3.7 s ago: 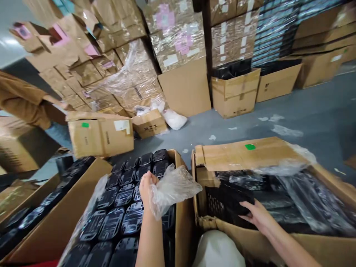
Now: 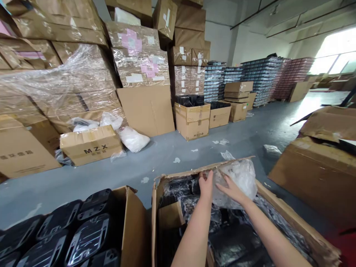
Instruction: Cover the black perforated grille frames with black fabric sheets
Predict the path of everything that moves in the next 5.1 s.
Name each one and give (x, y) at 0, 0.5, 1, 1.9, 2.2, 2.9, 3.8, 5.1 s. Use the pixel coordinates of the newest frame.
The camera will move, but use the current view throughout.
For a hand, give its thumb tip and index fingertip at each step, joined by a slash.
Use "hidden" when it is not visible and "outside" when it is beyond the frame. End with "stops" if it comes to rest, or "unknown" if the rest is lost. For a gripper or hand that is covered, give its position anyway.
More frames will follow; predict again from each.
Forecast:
cardboard box flap with green sticker: (203, 169) (210, 176) (218, 184) stops
bunch of clear plastic bags: (236, 182) (235, 198) (240, 195) (250, 202) stops
black perforated grille frame: hidden hidden hidden (225, 223) (207, 234) (216, 223) (224, 254) (228, 230)
right hand: (221, 181)/(218, 174) (228, 186)/(226, 185) (227, 179)/(226, 175) (238, 223)/(228, 213) (217, 231)/(211, 225) (222, 230)/(219, 225) (231, 253)/(232, 254) (227, 223)/(221, 226)

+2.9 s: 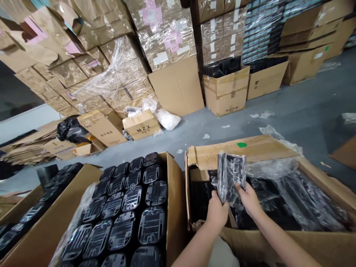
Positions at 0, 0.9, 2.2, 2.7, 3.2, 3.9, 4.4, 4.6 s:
black perforated grille frame: (231, 178) (233, 194) (240, 182) (201, 205) hidden hidden hidden hidden
black perforated grille frame: hidden hidden (195, 170) (200, 173) (205, 176) (219, 201) (214, 198) (207, 195)
second bunch of clear plastic bags: hidden hidden (201, 182) (200, 186) (199, 190) (187, 183) (201, 188) (195, 186)
left hand: (227, 202)/(222, 197) (214, 180)/(216, 183) (181, 170)/(189, 173) unknown
right hand: (236, 183)/(235, 181) (242, 198)/(242, 199) (239, 178)/(235, 180) (209, 193)/(204, 191) (210, 179)/(209, 177) (218, 189)/(215, 185) (221, 209)/(216, 201) (219, 204)/(216, 206)

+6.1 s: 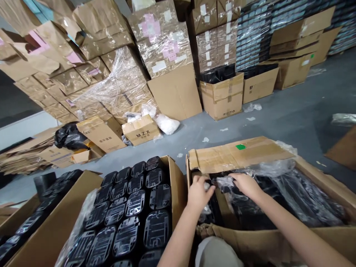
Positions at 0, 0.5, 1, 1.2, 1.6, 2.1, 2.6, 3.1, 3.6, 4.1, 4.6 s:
black perforated grille frame: (228, 184) (237, 191) (220, 200) (217, 197) (211, 197) (211, 197) hidden hidden hidden hidden hidden
black perforated grille frame: hidden hidden hidden hidden hidden (243, 190) (241, 191) (243, 188) (237, 193) (219, 199) (214, 199)
second bunch of clear plastic bags: (205, 200) (209, 182) (186, 175) (188, 178) (197, 216) (203, 214) (217, 209) (209, 209) (221, 206) (206, 189) (173, 177)
left hand: (213, 187)/(210, 179) (202, 175)/(206, 173) (176, 167)/(176, 167) (182, 174)/(181, 161) (205, 187)/(201, 191) (216, 203)/(218, 199) (225, 190)/(226, 194) (210, 181)/(209, 176) (213, 176)/(218, 180) (188, 172)/(196, 177) (157, 163)/(157, 171)
right hand: (234, 181)/(227, 179) (237, 192)/(232, 190) (222, 205)/(218, 192) (214, 206)/(212, 192) (239, 197)/(236, 200) (232, 191)/(232, 195) (240, 188)/(236, 184) (251, 180)/(250, 179) (248, 188)/(243, 172) (232, 204)/(225, 196) (222, 208)/(220, 205)

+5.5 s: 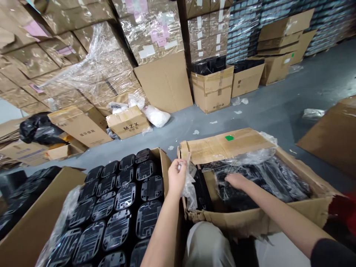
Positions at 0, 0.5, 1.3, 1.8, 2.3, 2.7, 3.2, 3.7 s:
black perforated grille frame: (231, 182) (233, 173) (233, 183) (234, 180) (239, 178) (233, 179) (225, 178) (223, 180)
second bunch of clear plastic bags: (189, 184) (190, 192) (212, 192) (214, 201) (190, 182) (193, 198) (203, 199) (193, 201)
left hand: (185, 163)/(186, 165) (221, 191)/(214, 180) (204, 170)/(206, 174) (208, 169)/(211, 180) (169, 159)/(181, 162) (223, 181)/(219, 182) (207, 172)/(203, 179) (206, 177)/(203, 181)
right hand: (232, 185)/(229, 186) (241, 169)/(239, 167) (239, 176)/(234, 178) (237, 176)/(234, 176) (249, 175)/(244, 173) (241, 179)/(238, 176) (245, 177)/(240, 175) (247, 179)/(240, 176)

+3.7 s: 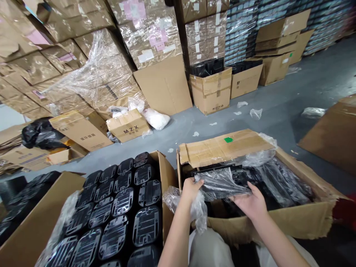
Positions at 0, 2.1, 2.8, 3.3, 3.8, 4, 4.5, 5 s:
cardboard box flap with green sticker: (226, 147) (226, 147) (220, 139) (226, 146) stops
black perforated grille frame: (222, 184) (196, 186) (196, 186) (196, 186) hidden hidden hidden hidden
second bunch of clear plastic bags: (192, 205) (228, 178) (234, 162) (238, 155) (249, 156) stops
black perforated grille frame: hidden hidden hidden (233, 183) (231, 177) (228, 171) (230, 180) (208, 178)
third bunch of clear plastic bags: hidden hidden hidden hidden (231, 183) (227, 176) (228, 184) (206, 174)
right hand: (247, 183)/(240, 180) (227, 186)/(223, 178) unknown

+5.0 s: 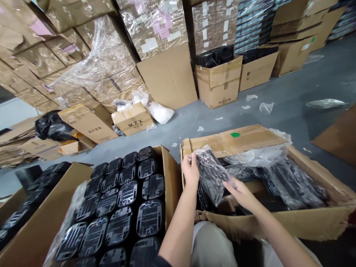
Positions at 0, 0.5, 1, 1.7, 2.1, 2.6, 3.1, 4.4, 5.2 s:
black perforated grille frame: (212, 175) (202, 187) (200, 180) (196, 175) (196, 175) (196, 175) hidden hidden hidden
black perforated grille frame: hidden (236, 173) (236, 173) (224, 169) (234, 171) (234, 180) (237, 186) hidden hidden
black perforated grille frame: hidden hidden hidden hidden hidden hidden hidden (223, 183) (213, 187)
third bunch of clear plastic bags: (209, 171) (168, 168) (173, 166) (181, 169) (192, 196) (203, 196) (208, 183) (202, 173) (203, 180)
left hand: (192, 155)/(194, 159) (148, 158)/(152, 161) (162, 155)/(167, 160) (177, 156)/(179, 166) (222, 180)/(219, 182) (215, 175)/(214, 179) (210, 173)/(208, 176) (204, 164)/(207, 165) (194, 159)/(196, 166)
right hand: (225, 185)/(220, 180) (216, 191)/(211, 186) (197, 193)/(195, 183) (226, 176)/(227, 179) (252, 164)/(250, 164) (252, 176)/(257, 179) (243, 180)/(243, 178) (229, 189)/(224, 181) (222, 198)/(224, 196)

